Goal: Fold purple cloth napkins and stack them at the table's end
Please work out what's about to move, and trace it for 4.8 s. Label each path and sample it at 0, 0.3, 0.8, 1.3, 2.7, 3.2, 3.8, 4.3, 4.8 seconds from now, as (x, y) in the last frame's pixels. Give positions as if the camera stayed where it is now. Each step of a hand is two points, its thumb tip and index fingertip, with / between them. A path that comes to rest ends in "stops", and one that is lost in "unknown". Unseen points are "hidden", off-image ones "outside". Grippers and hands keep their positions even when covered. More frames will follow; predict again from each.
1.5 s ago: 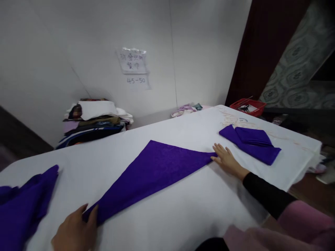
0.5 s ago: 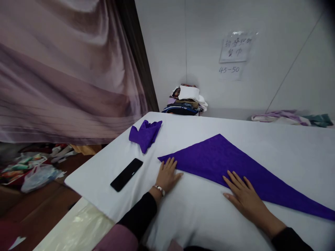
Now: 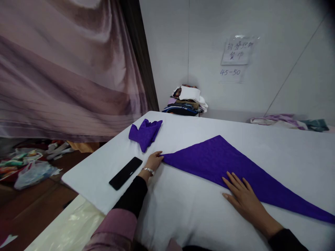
purple triangular cloth napkin: (222, 162) (222, 162) (220, 162) (217, 162) (212, 163) (211, 163) (209, 162) (210, 161) (211, 157)
left hand: (165, 156)/(163, 152) (161, 156)/(162, 154) (156, 160)/(160, 160) (191, 165)/(188, 154) stops

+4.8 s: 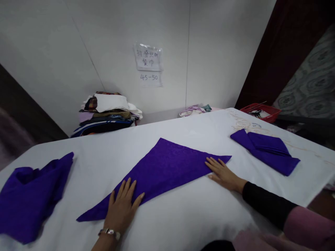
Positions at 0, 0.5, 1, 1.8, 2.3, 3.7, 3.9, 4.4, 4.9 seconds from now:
purple triangular cloth napkin: (161, 167) (162, 168) (168, 170) (173, 167) (172, 167) (167, 169) (167, 169) (164, 170) (163, 171)
left hand: (141, 195)/(135, 181) (141, 194)/(135, 180) (145, 191)/(139, 179) (149, 202)/(138, 187) (107, 213)/(91, 208) (169, 173)/(161, 164) (165, 170)/(158, 161) unknown
right hand: (209, 176)/(204, 162) (213, 168)/(211, 154) (180, 204)/(172, 185) (182, 204)/(173, 188) unknown

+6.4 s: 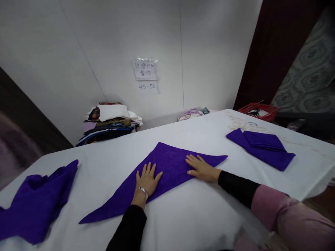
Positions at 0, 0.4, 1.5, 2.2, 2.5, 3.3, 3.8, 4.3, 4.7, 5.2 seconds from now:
purple triangular cloth napkin: (161, 170) (165, 168) (170, 172) (170, 171) (169, 172) (169, 170) (168, 171) (167, 172) (166, 171) (165, 169)
left hand: (161, 173)/(155, 164) (159, 172)/(156, 164) (179, 195)/(170, 180) (117, 213)/(99, 212) (127, 198)/(111, 195) (157, 166)/(147, 160) (151, 165)/(143, 160) unknown
right hand: (189, 172)/(186, 160) (209, 170)/(206, 158) (181, 199)/(175, 182) stops

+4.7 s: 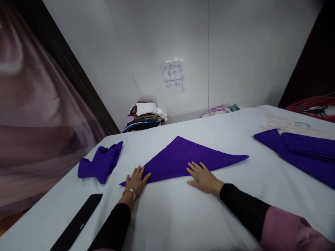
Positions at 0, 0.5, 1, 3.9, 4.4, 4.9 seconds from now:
right hand: (188, 183)/(186, 168) (226, 170)/(225, 158) (231, 164)/(231, 152) (194, 159)/(195, 149) (214, 147)/(216, 140) (198, 153)/(197, 145)

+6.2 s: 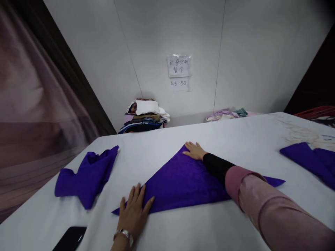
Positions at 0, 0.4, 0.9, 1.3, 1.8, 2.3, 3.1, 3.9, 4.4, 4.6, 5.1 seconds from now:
purple triangular cloth napkin: (186, 181) (189, 180) (191, 178) (189, 178) (193, 177) (198, 178) (203, 186) (199, 184) (199, 179) (197, 180) (197, 185)
left hand: (149, 201)/(145, 186) (151, 199)/(145, 186) (153, 198)/(146, 185) (152, 199)/(146, 185) (153, 196)/(145, 183) (129, 224)/(132, 204) (124, 245)/(134, 228) (174, 222)/(167, 199) (160, 228)/(167, 211) (163, 226)/(167, 207) (167, 203)/(163, 191)
right hand: (183, 152)/(184, 145) (171, 173)/(169, 160) (198, 148)/(201, 143) (197, 201)/(190, 181) (274, 183)/(270, 173) (276, 195)/(262, 184) (296, 184)/(276, 174) (223, 233)/(211, 199) (277, 185)/(271, 170) (281, 180)/(276, 168) (265, 182)/(255, 172)

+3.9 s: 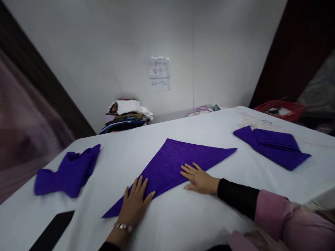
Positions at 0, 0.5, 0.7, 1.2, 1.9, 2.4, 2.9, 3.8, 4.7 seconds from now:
purple triangular cloth napkin: (172, 163) (174, 161) (173, 162) (171, 164) (173, 168) (173, 168) (171, 163) (154, 161) (158, 166)
left hand: (152, 193)/(147, 179) (142, 202)/(149, 190) (145, 200)/(148, 187) (147, 180)/(143, 173) (157, 158)/(155, 160) (161, 154)/(159, 154) (157, 151)/(156, 151) (137, 174)/(135, 174) (138, 185)/(137, 175)
right hand: (185, 188)/(180, 172) (226, 156)/(225, 148) (229, 152)/(229, 146) (218, 155)/(214, 150) (212, 149)/(212, 150) (209, 150)/(209, 151) (202, 146)/(202, 147) (165, 182)/(157, 174) (146, 202)/(137, 183)

